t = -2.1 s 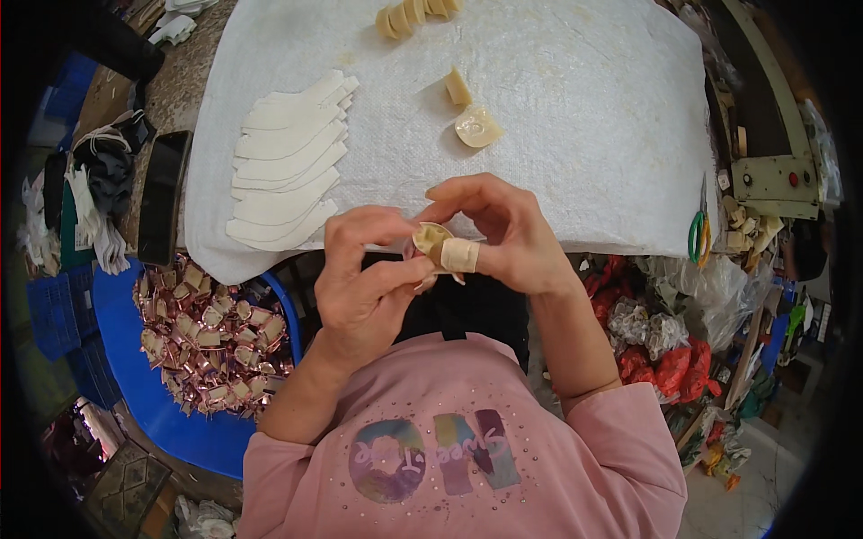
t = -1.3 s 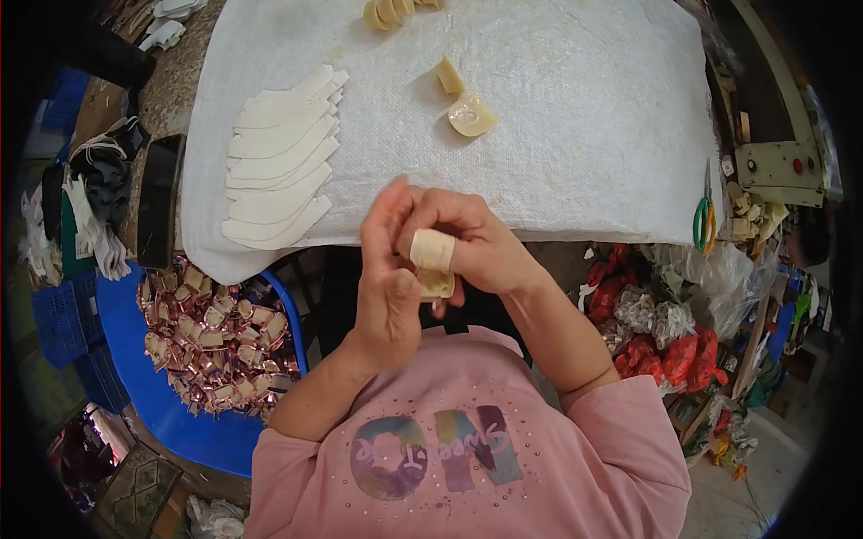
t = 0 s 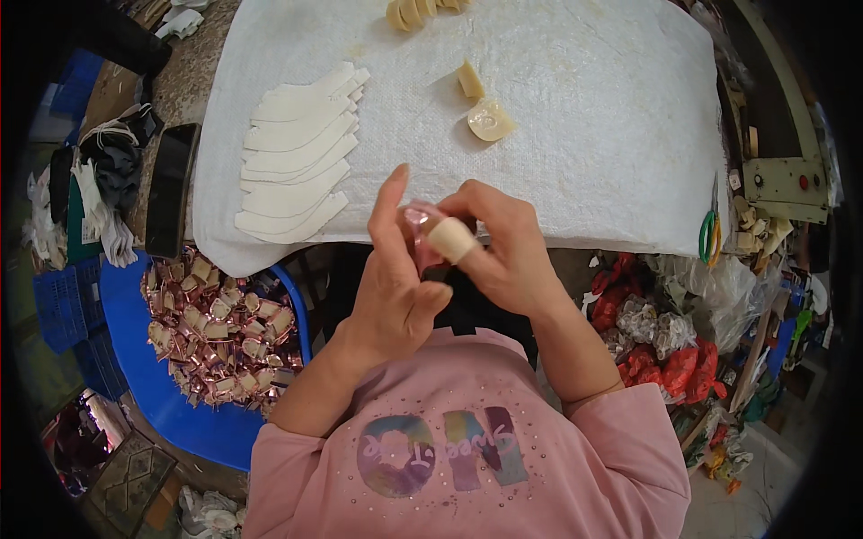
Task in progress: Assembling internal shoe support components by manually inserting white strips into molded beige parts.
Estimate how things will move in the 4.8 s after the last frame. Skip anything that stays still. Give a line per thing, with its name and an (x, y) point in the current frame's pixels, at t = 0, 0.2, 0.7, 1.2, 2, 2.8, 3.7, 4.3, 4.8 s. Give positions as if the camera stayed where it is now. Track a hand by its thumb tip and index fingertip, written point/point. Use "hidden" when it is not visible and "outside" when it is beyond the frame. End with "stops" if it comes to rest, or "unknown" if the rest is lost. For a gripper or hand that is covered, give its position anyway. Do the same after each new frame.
beige heel block with metallic pink wrap: (425, 232) (436, 234) (439, 247) (436, 239) (414, 230) (404, 236) (155, 341) hidden hidden
left hand: (450, 282)/(397, 174) (453, 258)/(431, 204) (449, 259)/(430, 214) (456, 239)/(420, 213) (369, 206)/(431, 185) (331, 209)/(429, 193) (161, 335)/(138, 325) (318, 195)/(315, 171) (349, 183)/(350, 153)
right hand: (428, 235)/(437, 219) (458, 219)/(450, 209) (452, 213)/(451, 219) (458, 213)/(429, 205) (429, 239)/(425, 178) (412, 244)/(413, 177) (347, 173)/(335, 154) (375, 93)/(350, 81) (367, 108)/(355, 103)

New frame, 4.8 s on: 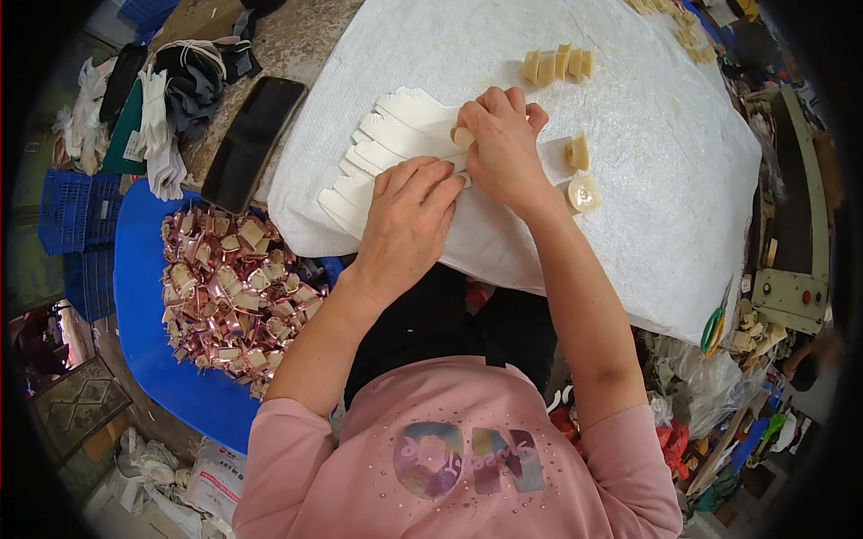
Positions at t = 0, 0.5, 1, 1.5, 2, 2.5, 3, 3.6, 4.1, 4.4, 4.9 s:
beige molded heel block: (583, 194) (583, 194) (583, 194) (575, 217) (546, 284) (532, 275) (525, 260) (531, 274) (528, 274) (516, 256) (548, 287)
curved white strip with metallic pink back: hidden (424, 122) (463, 225) (473, 220) (500, 250) (497, 255) (500, 255) (517, 268) (510, 258) (527, 235) (548, 275)
left hand: (446, 205)/(461, 179) (440, 204)/(450, 179) (452, 210)/(479, 195) (466, 215)/(487, 199) (487, 248)/(515, 240) (497, 259)/(519, 243) (497, 259)/(502, 249) (515, 270)/(520, 254) (513, 280)/(521, 276) (491, 271)/(502, 272) (519, 295)/(536, 295)
right hand: (476, 140)/(467, 131) (503, 131)/(512, 105) (558, 226)/(564, 207) (568, 233)/(575, 207) (533, 281)/(567, 275) (530, 272)/(549, 262) (534, 286)/(535, 283) (529, 284)/(529, 274) (521, 284)/(532, 272) (537, 285)/(547, 260) (568, 289)/(552, 273)

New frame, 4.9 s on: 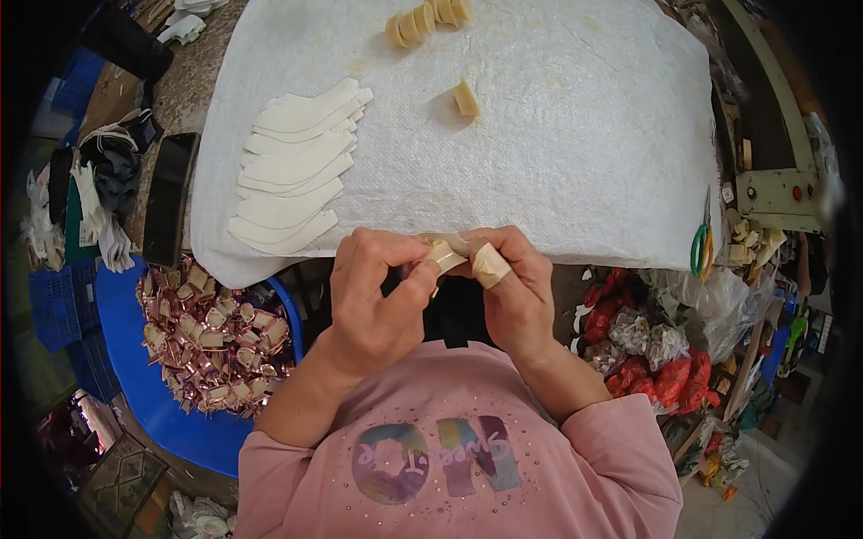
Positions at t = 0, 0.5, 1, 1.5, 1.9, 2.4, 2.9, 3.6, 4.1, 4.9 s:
beige molded heel block: (442, 256) (444, 275) (429, 250) (436, 252) (442, 267) (451, 261) (449, 285) (443, 266) (428, 246) (420, 236)
curved white strip with metallic pink back: (449, 241) (459, 269) (444, 261) (450, 266) (452, 264) (429, 257) (434, 268) (431, 255) (423, 225) (403, 240)
left hand: (424, 272)/(432, 268) (427, 276)/(417, 283) (426, 256)/(413, 240) (432, 254)/(427, 242) (438, 258)/(427, 252) (417, 265)/(434, 205) (412, 274)/(430, 197) (421, 256)/(425, 205) (420, 262)/(415, 186) (335, 221)/(404, 171)
right hand: (478, 251)/(458, 237) (466, 251)/(442, 222) (458, 223)/(439, 196) (453, 250)/(453, 235) (459, 266)/(458, 232) (450, 273)/(462, 201) (437, 230)/(418, 242) (449, 268)/(419, 232) (457, 262)/(417, 208) (430, 258)/(431, 199)

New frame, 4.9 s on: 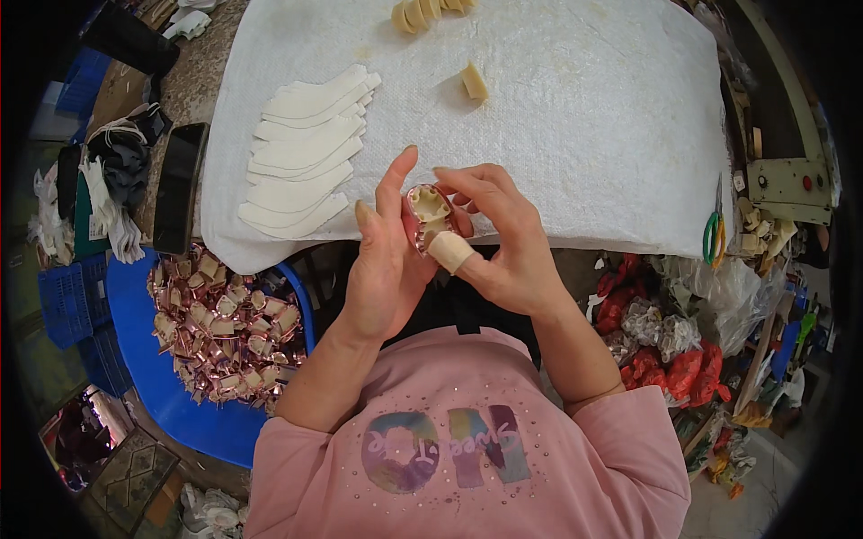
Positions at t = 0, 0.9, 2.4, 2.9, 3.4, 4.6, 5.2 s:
beige molded heel block: (429, 214) (432, 218) (437, 238) (444, 237) (196, 294) hidden hidden
curved white strip with metallic pink back: (413, 220) (423, 208) (448, 227) (446, 253) (186, 284) hidden hidden
left hand: (344, 199)/(413, 152) (452, 253)/(402, 157) (450, 236)/(436, 195) (448, 237)/(421, 194) (209, 294)/(178, 287) (291, 203)/(287, 183) (297, 197)/(290, 185)
right hand: (440, 238)/(440, 179) (440, 213)/(438, 206) (460, 212)/(436, 199) (457, 213)/(441, 191) (435, 169)/(427, 133) (344, 147)/(323, 129) (295, 154)/(281, 145)

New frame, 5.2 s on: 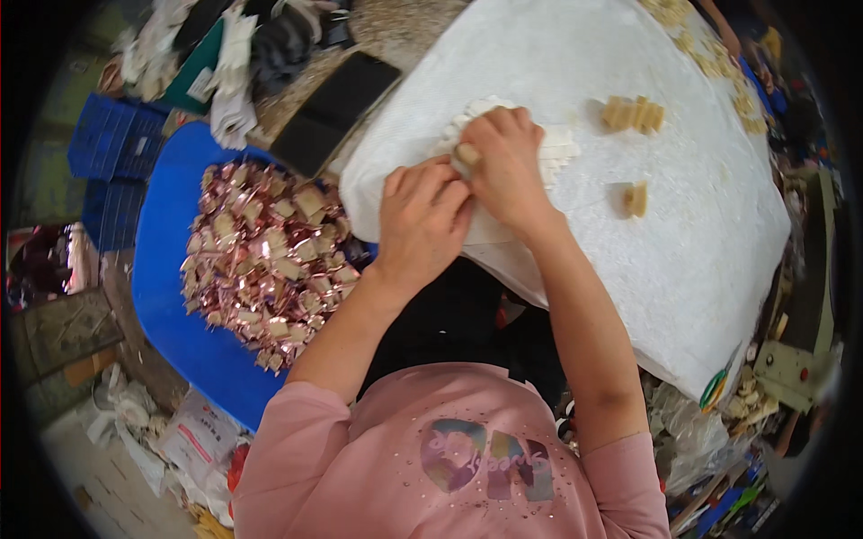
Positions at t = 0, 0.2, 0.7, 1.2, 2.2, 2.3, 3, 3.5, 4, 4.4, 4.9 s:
beige molded heel block: (635, 199) (635, 199) (635, 199) (635, 199) (635, 199) (635, 199) (613, 219) (579, 305) (571, 303) (576, 288) (569, 282)
curved white strip with metallic pink back: hidden hidden hidden hidden (589, 267) (581, 285) (559, 249) (572, 268) (570, 276) (579, 271) (574, 284)
left hand: (463, 200)/(470, 188) (476, 203)/(480, 192) (472, 203)/(483, 186) (469, 203)/(473, 171) (550, 277)/(557, 233) (571, 289)/(581, 255) (549, 236)/(568, 230) (559, 257)/(578, 252) (567, 280)/(582, 280) (574, 283)/(583, 273) (570, 292)/(584, 272)
right hand: (475, 160)/(469, 143) (495, 165)/(485, 150) (499, 167)/(486, 154) (502, 167)/(479, 146) (620, 266)/(626, 257) (619, 266)/(610, 254) (625, 243)/(631, 223) (594, 311)/(627, 305) (589, 308)/(621, 307) (593, 306)/(615, 299) (584, 313)/(588, 301)

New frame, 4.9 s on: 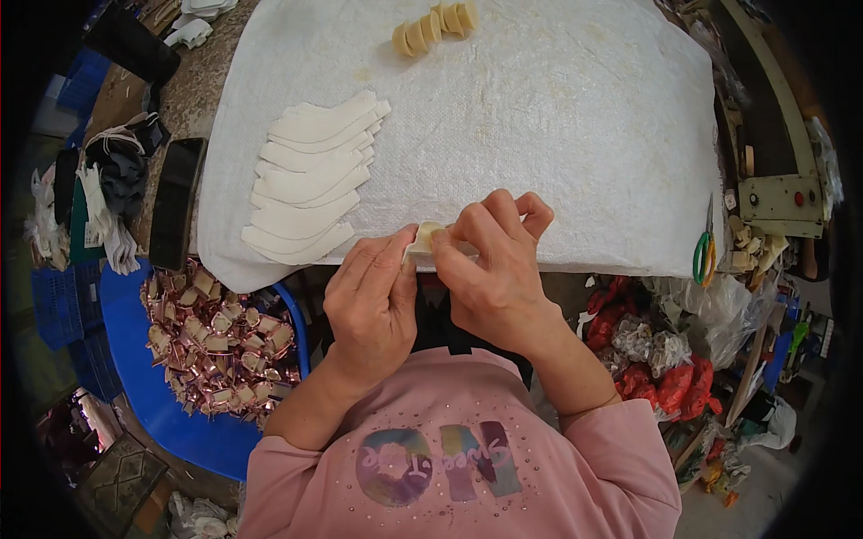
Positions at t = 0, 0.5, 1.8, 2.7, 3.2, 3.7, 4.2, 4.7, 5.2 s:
beige molded heel block: (427, 239) (441, 257) (456, 267) (444, 280) (448, 261) (460, 264) (462, 250) (451, 286) (444, 267)
curved white strip with metallic pink back: (413, 244) (428, 253) (463, 251) (459, 291) (459, 278) (462, 284) (441, 257) (444, 260) (434, 254)
left hand: (408, 255)/(413, 227) (431, 264)/(426, 247) (436, 283)/(443, 277) (442, 285)/(432, 291) (444, 258)/(436, 248) (461, 268)/(451, 256) (423, 293)/(435, 233) (419, 279)/(443, 214) (430, 268)/(436, 209)
right hand: (455, 264)/(438, 254) (456, 270)/(443, 260) (500, 266)/(471, 250) (447, 274)/(438, 243) (464, 259)/(458, 243) (462, 260)/(472, 251) (465, 272)/(471, 210) (459, 245)/(435, 243) (443, 272)/(418, 243)

